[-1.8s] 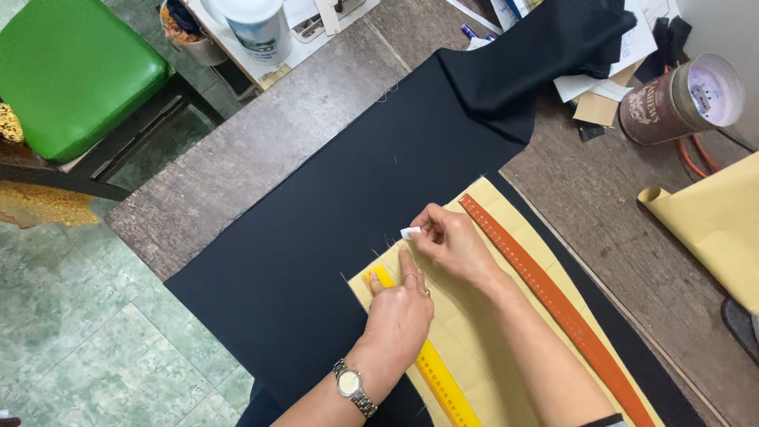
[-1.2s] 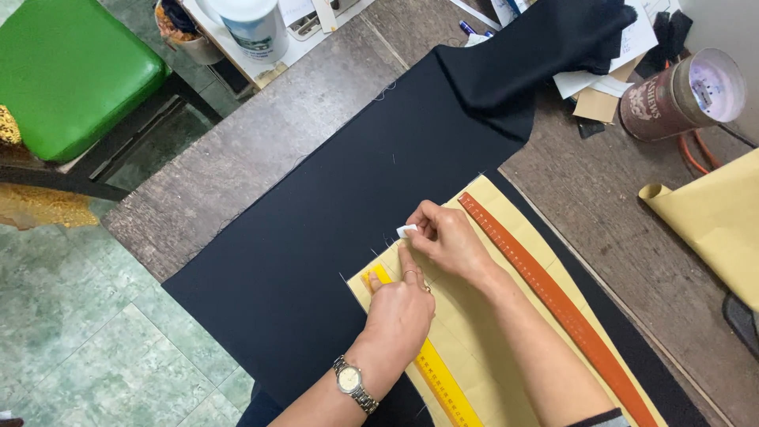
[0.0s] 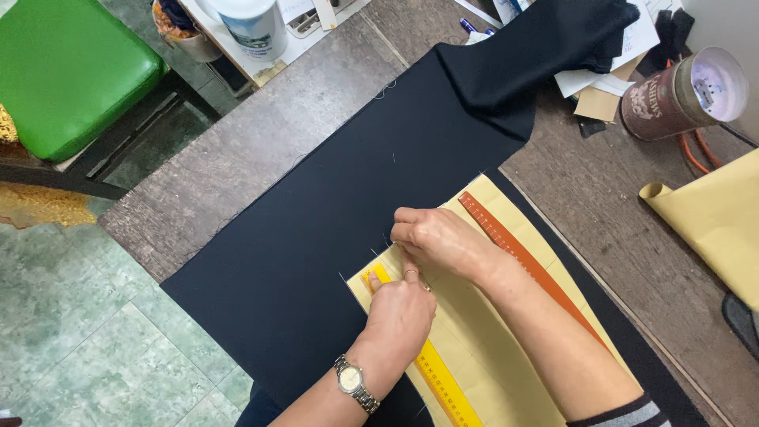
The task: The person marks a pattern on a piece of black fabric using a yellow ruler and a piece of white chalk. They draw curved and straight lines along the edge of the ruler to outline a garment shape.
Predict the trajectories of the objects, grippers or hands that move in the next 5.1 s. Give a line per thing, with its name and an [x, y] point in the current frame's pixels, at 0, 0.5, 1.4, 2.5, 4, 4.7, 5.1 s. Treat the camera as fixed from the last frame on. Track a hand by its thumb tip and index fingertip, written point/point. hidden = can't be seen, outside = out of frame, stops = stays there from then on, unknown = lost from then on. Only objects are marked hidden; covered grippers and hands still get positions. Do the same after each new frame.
white tailor's chalk: hidden [425, 218] hidden hidden [442, 194] [443, 206] [435, 193]
left hand: [426, 310]/[419, 296] [405, 302]/[400, 292] [429, 289]/[431, 275] [430, 284]/[444, 255] [432, 282]/[448, 244] [425, 285]/[441, 260] [429, 283]/[439, 265]
right hand: [407, 241]/[419, 247] [436, 214]/[434, 220] [424, 227]/[432, 236] [454, 223]/[457, 224] [443, 195]/[448, 196] [446, 207]/[450, 210] [437, 191]/[442, 197]

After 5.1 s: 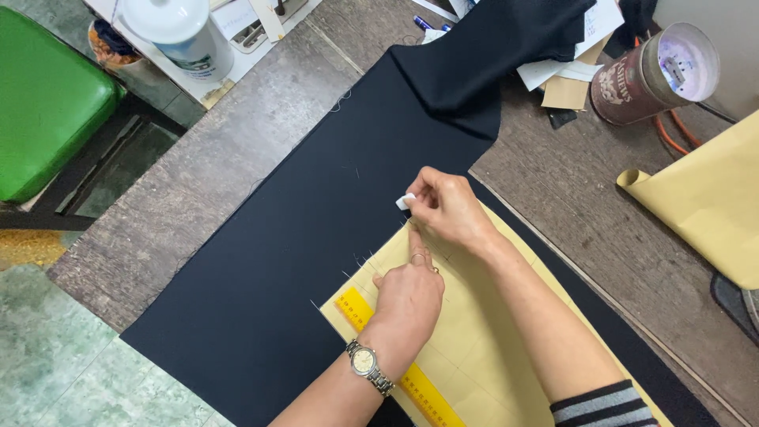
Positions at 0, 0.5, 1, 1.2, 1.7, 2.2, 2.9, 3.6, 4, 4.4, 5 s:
white tailor's chalk: [404, 202] [419, 209] [417, 207] [410, 198] hidden hidden hidden [422, 191] [426, 207] hidden hidden
left hand: [410, 293]/[420, 272] [415, 288]/[417, 264] [415, 290]/[415, 272] [415, 289]/[415, 273] [421, 287]/[416, 273] [421, 289]/[421, 283] [420, 289]/[424, 289] [418, 284]/[419, 274] [429, 282]/[434, 248] [442, 275]/[443, 236] [441, 272]/[439, 245]
right hand: [406, 200]/[411, 206] [424, 215]/[425, 207] [418, 213]/[422, 206] [414, 204]/[414, 198] [419, 214]/[423, 219] [410, 221]/[418, 224] [411, 223]/[416, 226] [426, 193]/[428, 194] [432, 204]/[432, 210] [425, 208]/[438, 218] [436, 207]/[432, 209]

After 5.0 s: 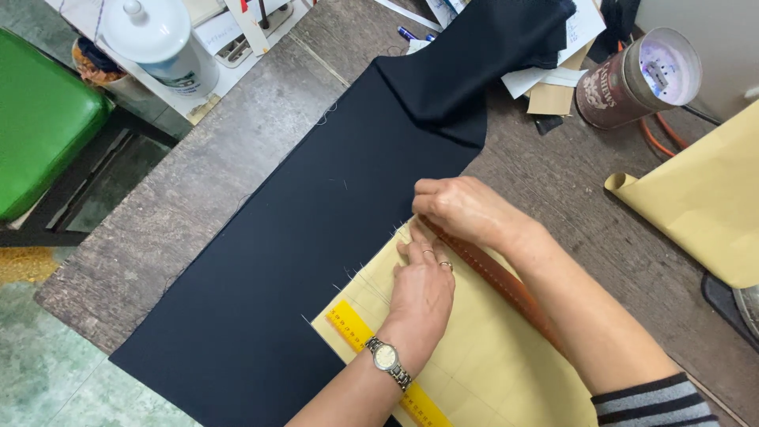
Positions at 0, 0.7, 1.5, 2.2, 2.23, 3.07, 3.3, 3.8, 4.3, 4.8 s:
white tailor's chalk: hidden hidden [441, 193] hidden hidden [467, 194] [457, 190] [469, 194] [482, 211] [600, 292]
left hand: [434, 277]/[432, 250] [439, 281]/[432, 259] [450, 265]/[455, 226] [450, 264]/[446, 245] [451, 264]/[446, 245] [468, 284]/[462, 225] [469, 285]/[464, 236] [467, 284]/[469, 230] [467, 283]/[478, 232] [456, 272]/[475, 233]
right hand: [428, 213]/[424, 215] [429, 212]/[427, 214] [450, 198]/[453, 198] [441, 202]/[442, 213] [441, 200]/[442, 211] [469, 198]/[467, 189] [461, 193]/[458, 184] [471, 197]/[472, 192] [486, 213]/[487, 210] [606, 301]/[609, 292]

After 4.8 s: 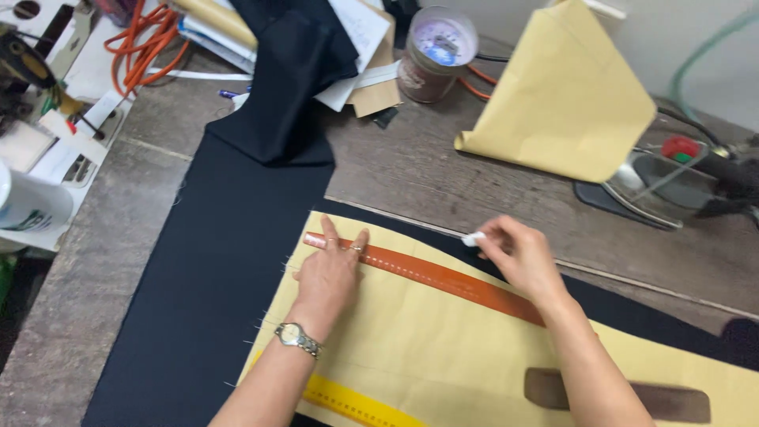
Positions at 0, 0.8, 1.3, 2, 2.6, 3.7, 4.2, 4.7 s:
white tailor's chalk: [472, 238] [547, 330] [491, 424] outside [619, 336] [595, 315] [438, 239] [433, 244]
yellow straight ruler: [362, 408] [362, 408] outside [490, 252] [505, 272] [510, 306] [471, 284] [469, 283]
left hand: [358, 274]/[361, 233] [340, 291]/[375, 256] outside/[372, 393] [471, 406]/[459, 410] [492, 337]/[476, 316] [448, 293]/[437, 266] [449, 294]/[444, 268] [457, 306]/[450, 272]
right hand: [478, 244]/[479, 235] [552, 337]/[557, 334] outside/[493, 419] outside [622, 335]/[625, 338] [596, 316]/[595, 304] [441, 241]/[439, 234] [436, 244]/[433, 239]

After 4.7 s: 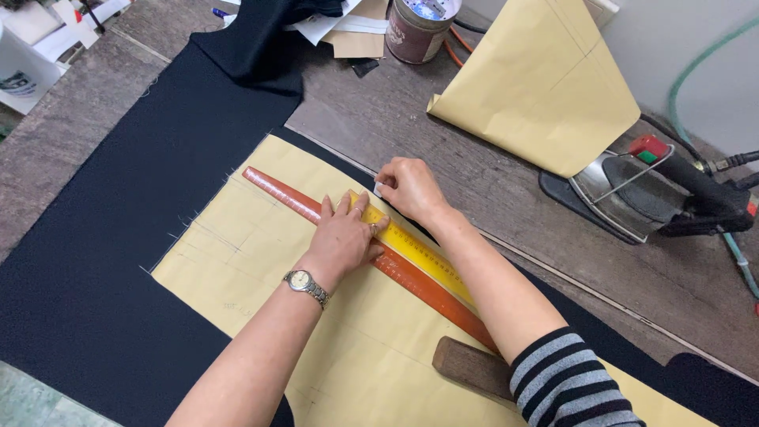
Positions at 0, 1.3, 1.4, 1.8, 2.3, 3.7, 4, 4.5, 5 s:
white tailor's chalk: [378, 189] [459, 251] [468, 250] [449, 238] [448, 240] [604, 353] [607, 354] [521, 293] [508, 284]
yellow straight ruler: [422, 257] [451, 294] stops
left hand: [385, 252]/[389, 221] [392, 251]/[393, 227] [394, 253]/[392, 226] [459, 313]/[456, 276] [469, 323]/[465, 283] [469, 326]/[471, 286] [504, 342]/[497, 308] [519, 355]/[513, 315] [521, 349]/[516, 319]
right hand: [381, 190]/[380, 184] [461, 253]/[461, 250] [471, 253]/[469, 247] [450, 235]/[448, 237] [448, 237]/[448, 238] [611, 357]/[612, 359] [614, 358]/[613, 360] [522, 294]/[519, 293] [509, 282]/[506, 285]

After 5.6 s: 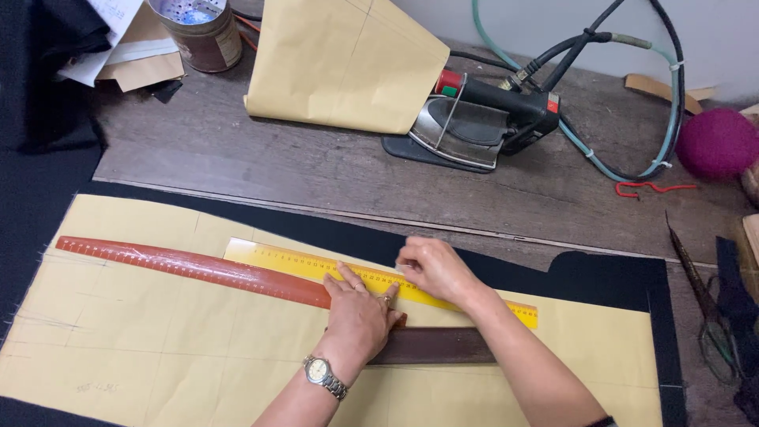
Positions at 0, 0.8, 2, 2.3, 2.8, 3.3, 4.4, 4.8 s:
white tailor's chalk: [400, 267] [374, 255] [386, 259] [382, 258] [391, 262] [415, 269] [542, 326] [566, 328]
yellow straight ruler: [379, 283] [379, 283] [379, 283] [379, 283] [379, 283] [379, 283] [365, 277] [389, 284]
left hand: [401, 313]/[396, 285] [405, 316]/[396, 284] [404, 316]/[396, 284] [405, 315]/[396, 285] [405, 316]/[397, 284] [402, 316]/[394, 287] [233, 244]/[204, 237] [260, 254]/[253, 250]
right hand: [401, 266]/[403, 269] [374, 254]/[375, 257] [389, 259]/[388, 263] [386, 258]/[385, 261] [395, 259]/[395, 265] [423, 272]/[422, 271] [548, 331]/[551, 333] [572, 332]/[576, 335]

